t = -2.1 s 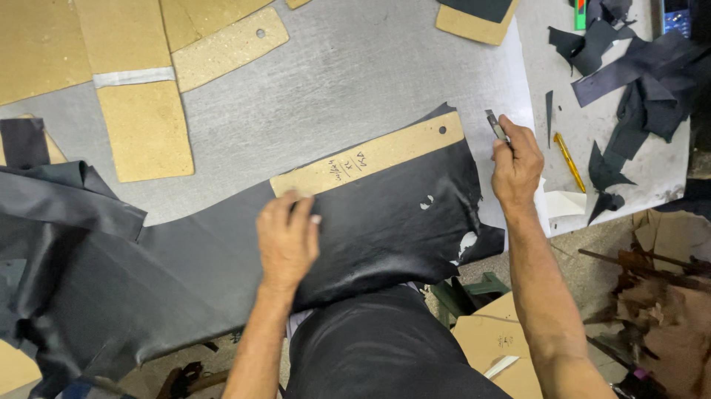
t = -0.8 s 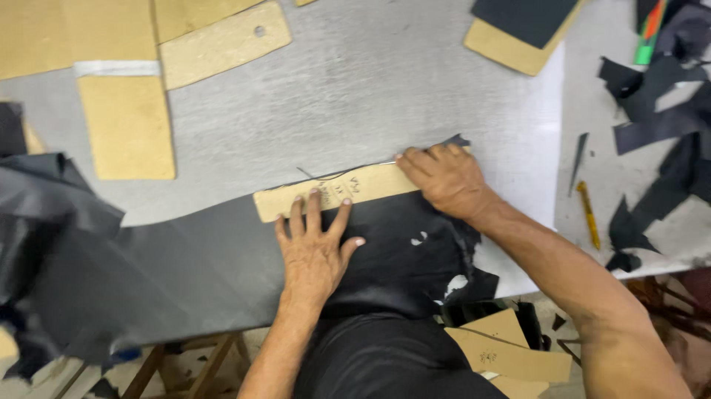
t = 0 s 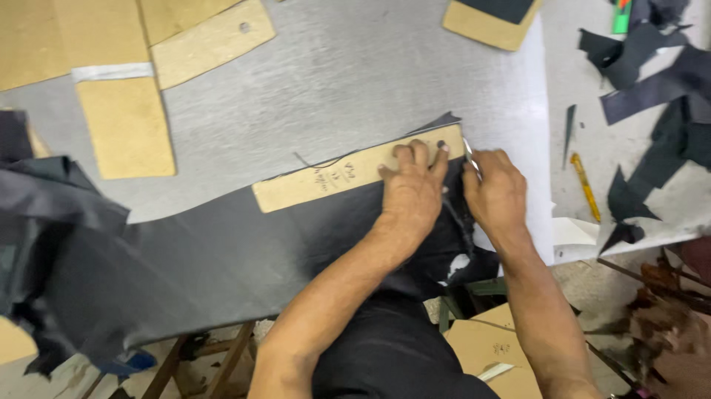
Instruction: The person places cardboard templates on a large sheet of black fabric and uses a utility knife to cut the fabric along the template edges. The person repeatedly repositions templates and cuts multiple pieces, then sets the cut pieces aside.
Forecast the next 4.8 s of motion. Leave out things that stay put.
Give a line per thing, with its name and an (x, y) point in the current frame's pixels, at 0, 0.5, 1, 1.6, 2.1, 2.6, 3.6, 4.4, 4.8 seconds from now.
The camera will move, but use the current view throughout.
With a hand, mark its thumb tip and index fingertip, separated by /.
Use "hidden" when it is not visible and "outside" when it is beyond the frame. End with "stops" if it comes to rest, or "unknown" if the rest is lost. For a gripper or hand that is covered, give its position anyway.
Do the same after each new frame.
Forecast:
large black fabric sheet: (217, 260) (217, 260) (217, 260) (217, 260) (217, 260) (217, 260) (217, 260) (281, 249) (334, 241)
silver utility knife: (472, 158) (324, 233) (284, 229) (288, 213) (495, 153) (421, 160) (479, 10) (342, 206) (364, 151)
narrow cardboard strip template: (358, 168) (358, 168) (358, 168) (358, 168) (358, 168) (393, 4) (289, 88) stops
left hand: (439, 187)/(441, 146) (322, 174)/(323, 167) (311, 179)/(353, 172) (305, 188)/(349, 169) (282, 188)/(335, 167) (332, 104)/(318, 48) (169, 130)/(154, 118) (282, 195)/(284, 188) (317, 177)/(310, 174)
right hand: (470, 165)/(472, 157) (328, 240)/(330, 225) (280, 230)/(284, 222) (303, 227)/(291, 210) (515, 156)/(500, 148) (427, 158)/(437, 153) (454, 21)/(461, 6) (342, 206)/(336, 190) (353, 188)/(339, 144)

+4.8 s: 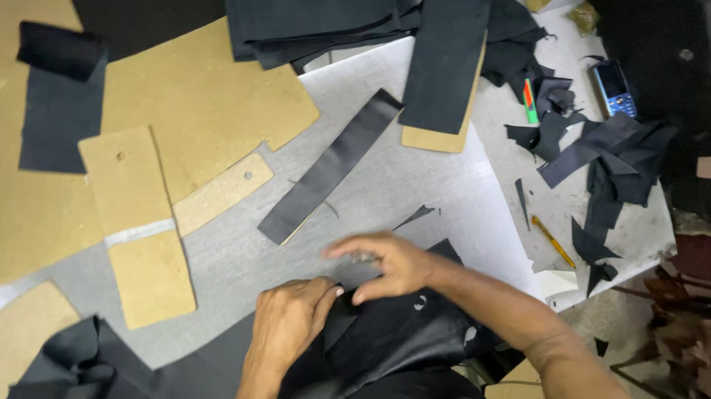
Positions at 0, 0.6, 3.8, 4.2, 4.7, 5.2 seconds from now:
large black fabric sheet: (350, 338) (362, 313) (362, 313) (362, 313) (362, 313) (269, 353)
silver utility knife: (364, 258) (373, 88) outside (477, 263) (516, 195) (516, 195)
long black fabric strip: (331, 166) (340, 159) (515, 200) stops
left hand: (328, 288)/(321, 286) (286, 216)/(269, 205) (275, 210)/(256, 198) (293, 238)/(273, 216) (420, 377)/(411, 324) (140, 376)/(98, 349)
right hand: (362, 292)/(342, 256) (382, 117)/(382, 91) outside (473, 268)/(473, 259) (376, 330)/(376, 293) (362, 320)/(363, 286)

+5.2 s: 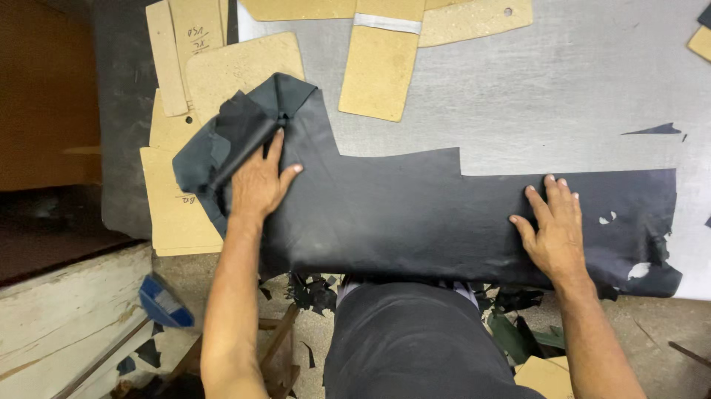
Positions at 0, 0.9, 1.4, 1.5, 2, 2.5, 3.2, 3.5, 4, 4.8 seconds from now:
large black fabric sheet: (389, 216) (372, 214) (388, 223) (387, 220) (408, 199) (407, 203) (403, 185) stops
taped cardboard template: (387, 28) (387, 28) (387, 28) (387, 28) (387, 28) (387, 28) (387, 28) (387, 28) (387, 18) outside
left hand: (305, 168)/(280, 128) (297, 93)/(275, 84) (381, 165)/(365, 147) (383, 166)/(370, 158) (403, 140)/(386, 124) (622, 245)/(622, 190) (427, 195)/(405, 152) (357, 181)/(329, 148) (387, 117)/(348, 65) (443, 209)/(433, 168)
right hand: (512, 218)/(529, 188) (633, 208)/(682, 209) (648, 212)/(667, 218) (646, 207)/(665, 213) (657, 164)/(689, 158) (681, 161)/outside (557, 176)/(603, 138) (473, 187)/(518, 147) (453, 191)/(488, 153) (455, 214)/(476, 168)

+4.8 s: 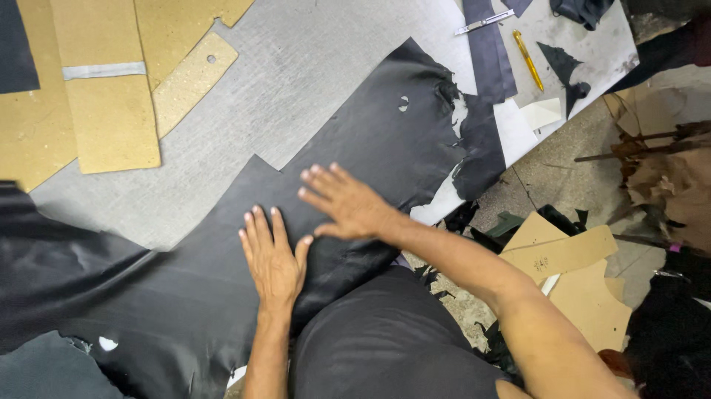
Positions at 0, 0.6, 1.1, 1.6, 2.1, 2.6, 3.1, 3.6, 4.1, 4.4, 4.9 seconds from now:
large black fabric sheet: (228, 272) (228, 272) (175, 325) (202, 280) (211, 283) (252, 245) stops
notched rectangular cardboard template: outside outside outside outside outside (70, 384) outside (60, 321) (100, 298) (97, 308) (266, 173)
curved pointed cardboard template: hidden hidden hidden hidden hidden hidden outside (82, 383) (172, 361) (160, 374) (106, 317)
left hand: (303, 235)/(268, 210) (221, 285)/(166, 290) (129, 308)/(84, 318) (65, 273)/(33, 285) (137, 291)/(113, 276) outside outside outside (128, 360)/(85, 391) (130, 360)/(95, 385) (251, 276)/(254, 265)
right hand: (315, 231)/(301, 184) (366, 101)/(379, 56) (280, 248)/(265, 206) (279, 251)/(264, 209) (280, 249)/(263, 208) (280, 248)/(263, 208) (273, 258)/(259, 222) (324, 304)/(314, 292) (362, 268)/(352, 260) (373, 260)/(364, 253) (407, 221)/(399, 215)

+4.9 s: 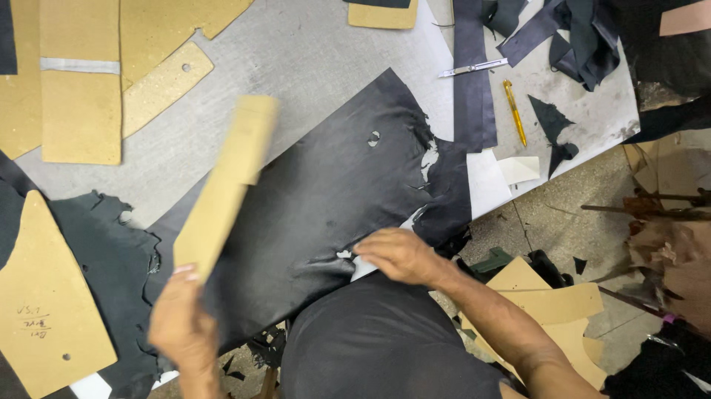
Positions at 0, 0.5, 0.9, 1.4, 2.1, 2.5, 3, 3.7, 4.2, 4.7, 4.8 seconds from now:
silver utility knife: (474, 68) (474, 68) (474, 68) (474, 68) (474, 68) (474, 68) (482, 62) (283, 163) (273, 173) (395, 100) (370, 109)
notched rectangular cardboard template: (226, 188) (302, 191) (307, 200) (304, 198) stops
left hand: (190, 290)/(194, 280) (265, 273)/(273, 252) (268, 276)/(255, 257) (270, 276)/(255, 258) (274, 269)/(251, 249) (272, 267)/(250, 247) (276, 270)/(257, 253) (324, 213)/(272, 191) (324, 218)/(276, 201) (320, 225)/(271, 202) (319, 227)/(269, 203)
right hand: (364, 259)/(357, 251) (383, 189)/(378, 171) (389, 205)/(386, 186) (386, 200)/(385, 181) (386, 194)/(385, 176) (383, 193)/(383, 175) (452, 66)/(441, 53) (275, 180)/(256, 172) (263, 195)/(243, 184) (389, 114)/(367, 112) (384, 94)/(364, 98)

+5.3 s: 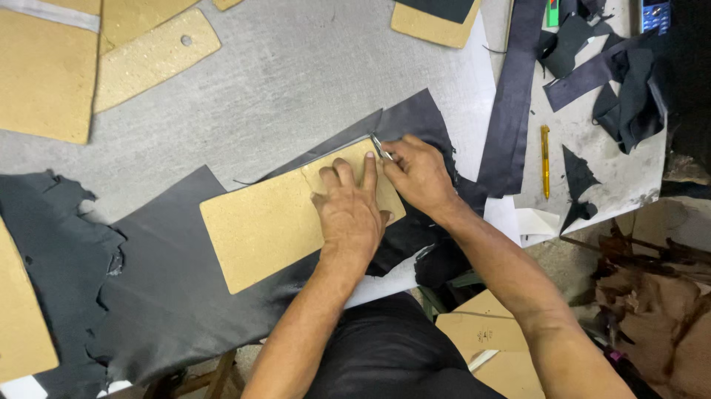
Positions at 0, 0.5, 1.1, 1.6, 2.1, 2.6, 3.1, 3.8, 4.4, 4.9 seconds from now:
silver utility knife: (382, 150) (417, 234) (230, 227) (219, 223) (267, 308) (295, 274) (357, 232) (364, 246) (442, 202) (457, 196)
left hand: (392, 216)/(369, 154) (392, 218)/(368, 157) (295, 206)/(291, 182) (287, 224)/(290, 181) (279, 230)/(299, 184) (280, 226)/(318, 185) (262, 230)/(308, 192) (268, 233)/(307, 192) (273, 255)/(304, 198) (276, 254)/(283, 195)
right hand: (384, 162)/(382, 144) (416, 241)/(418, 230) (228, 249)/(235, 236) (212, 226)/(219, 221) (260, 309)/(265, 301) (279, 294)/(265, 278) (382, 240)/(369, 223) (377, 257)/(370, 246) (425, 221)/(410, 210) (440, 212)/(425, 200)

